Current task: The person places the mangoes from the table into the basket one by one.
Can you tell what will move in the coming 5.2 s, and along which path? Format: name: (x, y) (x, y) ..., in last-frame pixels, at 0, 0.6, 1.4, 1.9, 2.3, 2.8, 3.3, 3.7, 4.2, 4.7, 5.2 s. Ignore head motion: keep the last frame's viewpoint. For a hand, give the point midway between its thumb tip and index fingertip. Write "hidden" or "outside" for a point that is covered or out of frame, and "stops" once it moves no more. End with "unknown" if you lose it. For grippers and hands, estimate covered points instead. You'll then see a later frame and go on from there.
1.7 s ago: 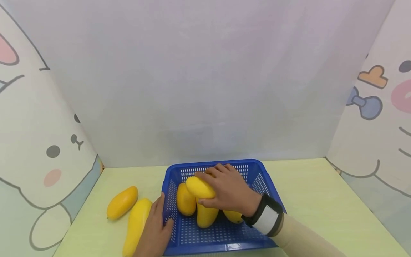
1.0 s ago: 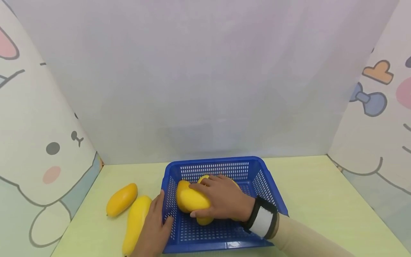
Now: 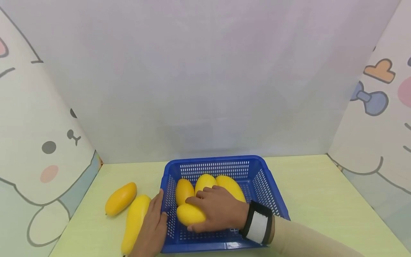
large yellow mango: (195, 216) (195, 219) (195, 224) (194, 228) stops
right hand: (189, 213) (190, 215) (189, 219) (188, 224) (187, 225) (184, 224) (186, 228) (186, 228) (186, 229) (186, 228) (187, 225)

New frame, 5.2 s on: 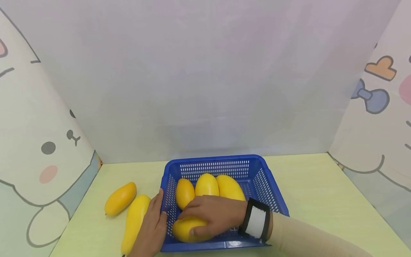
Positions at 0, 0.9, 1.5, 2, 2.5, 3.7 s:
right hand: (187, 225) (197, 201) (213, 184) (223, 177) (231, 171) (266, 152)

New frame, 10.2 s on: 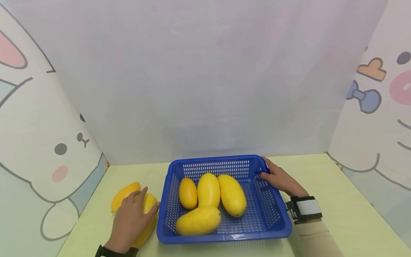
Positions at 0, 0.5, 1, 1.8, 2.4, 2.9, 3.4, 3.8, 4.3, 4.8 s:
long yellow mango: (143, 219) (143, 219) (143, 218) (143, 214) (141, 210) (139, 207) (138, 204) (141, 203) (145, 201) (152, 201)
left hand: (156, 195) (155, 196) (155, 198) (156, 202) (154, 198) (152, 194) (151, 190) (155, 190) (158, 189) (164, 192)

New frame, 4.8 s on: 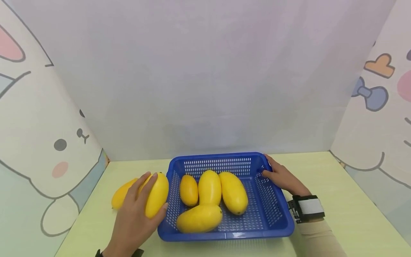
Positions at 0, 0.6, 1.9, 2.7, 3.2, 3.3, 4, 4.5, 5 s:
long yellow mango: (153, 199) (168, 207) (212, 182) (226, 169) (233, 165) (233, 166) (236, 164) stops
left hand: (165, 190) (181, 199) (225, 177) (241, 166) (248, 163) (248, 163) (252, 162) (254, 163) (252, 166)

